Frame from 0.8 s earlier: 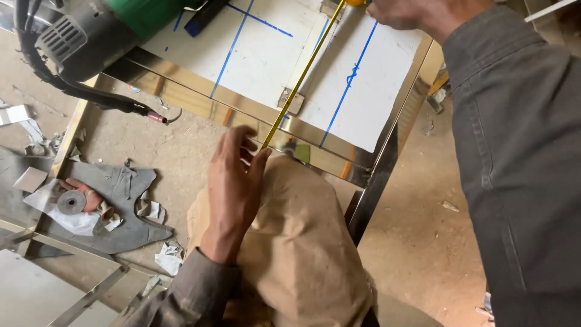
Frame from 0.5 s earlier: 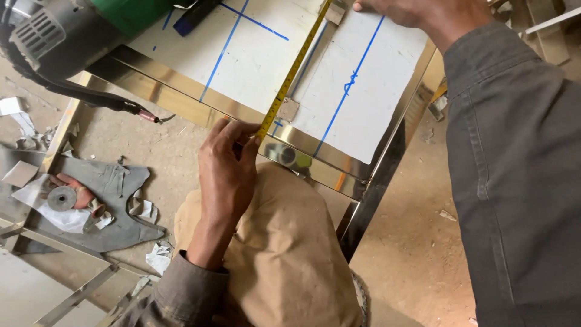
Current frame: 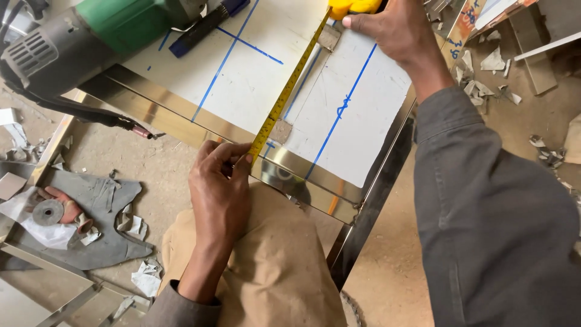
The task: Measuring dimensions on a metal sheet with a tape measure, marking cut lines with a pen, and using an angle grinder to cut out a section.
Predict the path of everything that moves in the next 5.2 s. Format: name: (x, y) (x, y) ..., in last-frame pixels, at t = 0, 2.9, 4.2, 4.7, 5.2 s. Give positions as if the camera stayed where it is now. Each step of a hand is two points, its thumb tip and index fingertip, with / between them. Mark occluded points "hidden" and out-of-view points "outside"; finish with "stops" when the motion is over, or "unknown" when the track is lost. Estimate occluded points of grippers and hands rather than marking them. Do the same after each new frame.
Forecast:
yellow tape measure: (296, 77) (275, 98) (272, 99) stops
left hand: (249, 156)/(251, 146) (238, 159)/(244, 154) (234, 160)/(242, 154) stops

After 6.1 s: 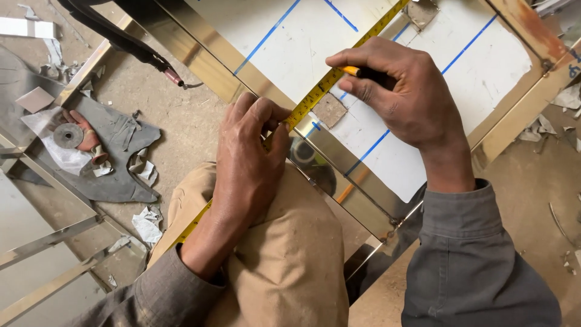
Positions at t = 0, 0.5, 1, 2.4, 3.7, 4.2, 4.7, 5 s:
yellow tape measure: (322, 88) (314, 95) (310, 100) (309, 99) (311, 98) (306, 104) stops
short orange pencil: (350, 70) (354, 74) (347, 80) (344, 81) (354, 70) (343, 88) (343, 84) (347, 81)
right hand: (339, 79)/(329, 59) (343, 79)/(335, 74) (345, 83)/(332, 85) (337, 84)/(332, 85) (342, 76)/(336, 73) (327, 95)/(324, 86) (331, 87)/(325, 85) (337, 82)/(331, 82)

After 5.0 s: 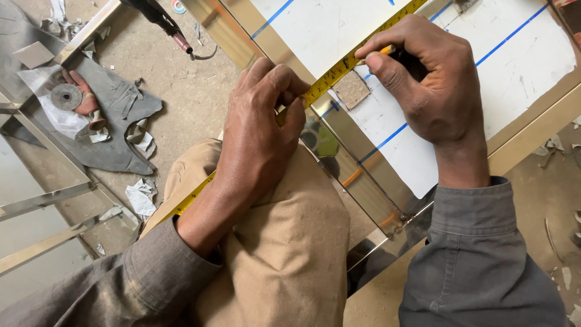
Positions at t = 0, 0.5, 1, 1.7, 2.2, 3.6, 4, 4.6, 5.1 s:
short orange pencil: (381, 53) (396, 36) (385, 46) (377, 54) (375, 54) (376, 53) (375, 56) stops
right hand: (370, 52)/(362, 54) (382, 39)/(379, 32) (382, 48)/(366, 45) (372, 57)/(359, 58) (370, 57)/(356, 60) (370, 59)/(360, 55) (370, 60)/(358, 61) (367, 64)/(358, 65) (365, 65)/(356, 65)

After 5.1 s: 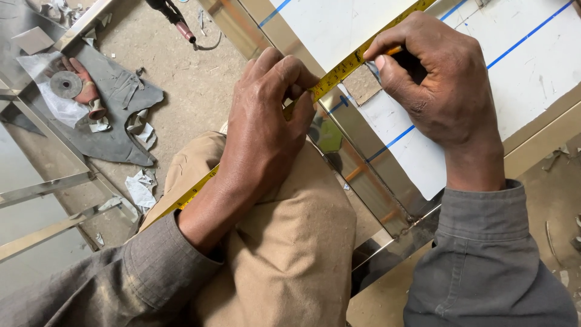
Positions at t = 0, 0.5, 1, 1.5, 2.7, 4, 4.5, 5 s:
yellow tape measure: (341, 72) (341, 70) (348, 67) (325, 84) (323, 87) stops
short orange pencil: (391, 52) (393, 51) (414, 39) (359, 65) (359, 72) (355, 76) stops
right hand: (380, 57)/(370, 58) (384, 56)/(373, 58) (405, 46)/(390, 42) (350, 70)/(339, 68) (354, 79)/(339, 80) (348, 82)/(337, 82) stops

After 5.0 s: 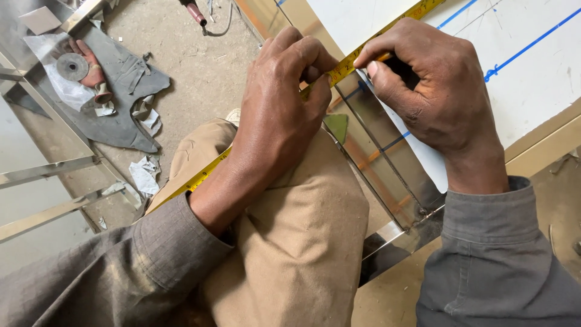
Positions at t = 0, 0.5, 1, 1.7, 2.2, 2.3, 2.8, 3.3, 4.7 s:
yellow tape measure: (343, 69) (343, 67) (344, 68) (382, 38) outside outside outside (446, 22) (423, 34)
short orange pencil: (381, 58) (382, 59) (383, 62) outside hidden hidden hidden hidden (544, 185)
left hand: (318, 82)/(330, 78) (319, 78)/(331, 74) (316, 81)/(328, 77) (320, 75)/(329, 80) (301, 22)/(313, 26) outside outside outside outside
right hand: (375, 64)/(359, 64) (374, 65)/(361, 69) (375, 69)/(363, 71) outside outside outside (542, 59)/outside (484, 147)/outside (460, 155)/(541, 168)

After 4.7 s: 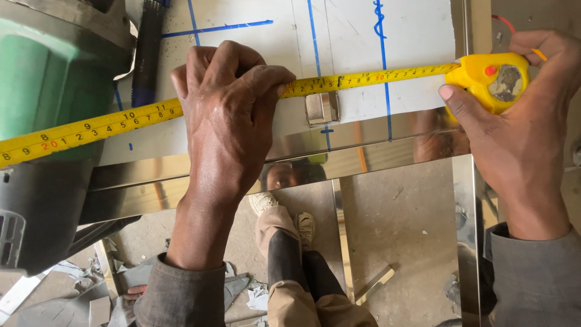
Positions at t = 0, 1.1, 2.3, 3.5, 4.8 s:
yellow tape measure: (331, 84) (336, 80) (319, 81) (318, 83) (314, 82)
short orange pencil: (539, 55) (489, 75) (372, 86) (372, 85) (358, 91)
right hand: (449, 94)/(521, 49) (472, 77)/(464, 57) (360, 85)/(351, 85) (363, 82)/(351, 79) (353, 90)/(344, 89)

